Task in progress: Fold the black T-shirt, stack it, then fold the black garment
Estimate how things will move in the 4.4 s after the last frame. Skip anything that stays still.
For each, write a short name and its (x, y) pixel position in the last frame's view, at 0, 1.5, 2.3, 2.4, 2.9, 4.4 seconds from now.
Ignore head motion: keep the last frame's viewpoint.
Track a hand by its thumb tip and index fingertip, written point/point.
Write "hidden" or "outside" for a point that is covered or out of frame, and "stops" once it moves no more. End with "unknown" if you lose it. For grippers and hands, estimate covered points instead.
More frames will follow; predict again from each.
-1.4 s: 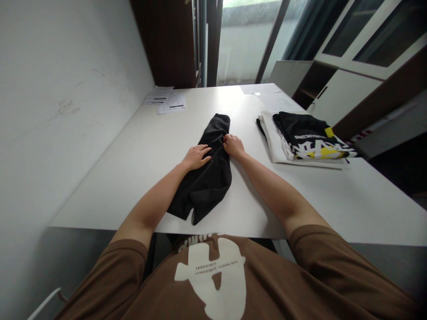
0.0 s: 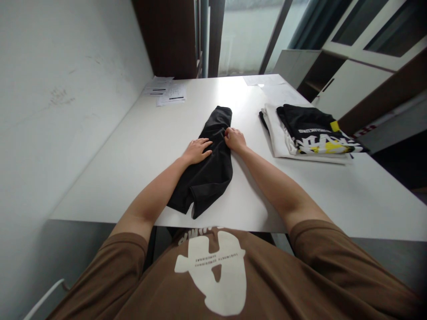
black garment: (209, 163) (206, 162) (206, 163) (206, 163) (210, 165) (211, 154)
right hand: (226, 137)/(223, 135) (216, 139)/(215, 134) (212, 142)/(212, 133) (210, 143)/(209, 134) (215, 140)/(214, 132) (222, 135)/(221, 129)

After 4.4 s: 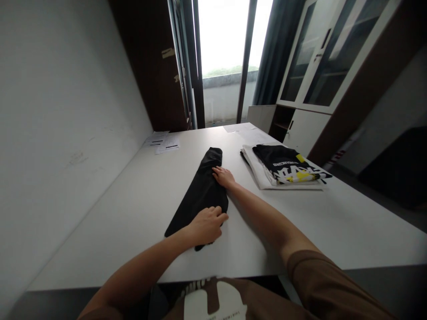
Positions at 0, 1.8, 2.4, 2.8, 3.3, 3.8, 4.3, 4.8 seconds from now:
black garment: (204, 193) (199, 174) (199, 174) (200, 179) (203, 183) stops
left hand: (220, 232)/(227, 225) (172, 181)/(173, 179) (175, 182)/(176, 180) (182, 180)/(182, 170) (197, 190)/(194, 183) (195, 197)/(198, 190) (193, 214)/(210, 199) (204, 208)/(212, 191)
right hand: (212, 175)/(211, 169) (194, 192)/(194, 194) (198, 176)/(201, 188) (208, 173)/(210, 179) (211, 176)/(211, 173) stops

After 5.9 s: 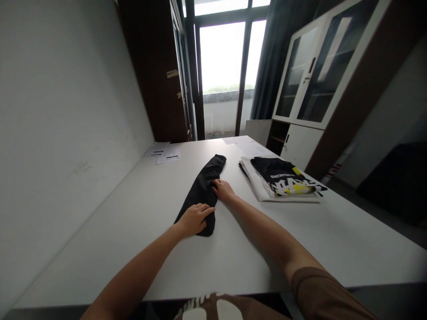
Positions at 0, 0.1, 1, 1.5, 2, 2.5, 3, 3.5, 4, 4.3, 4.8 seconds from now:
left hand: (203, 222)/(215, 210) (200, 219)/(214, 211) (207, 226)/(213, 211) (205, 225)/(214, 212) (217, 233)/(217, 221) (213, 227)/(217, 224) (206, 222)/(216, 221) (204, 222)/(212, 219) (212, 232)/(215, 230) (217, 235)/(221, 231) (220, 243)/(223, 231)

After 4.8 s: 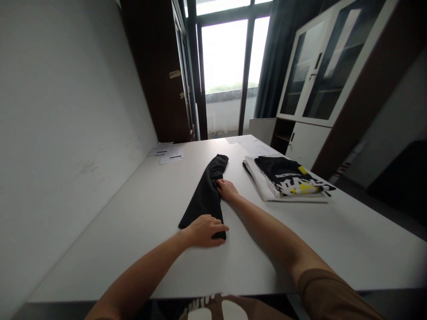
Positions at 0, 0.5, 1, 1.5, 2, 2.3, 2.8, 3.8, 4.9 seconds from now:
left hand: (224, 243)/(227, 231) (218, 234)/(225, 227) (212, 228)/(223, 220) stops

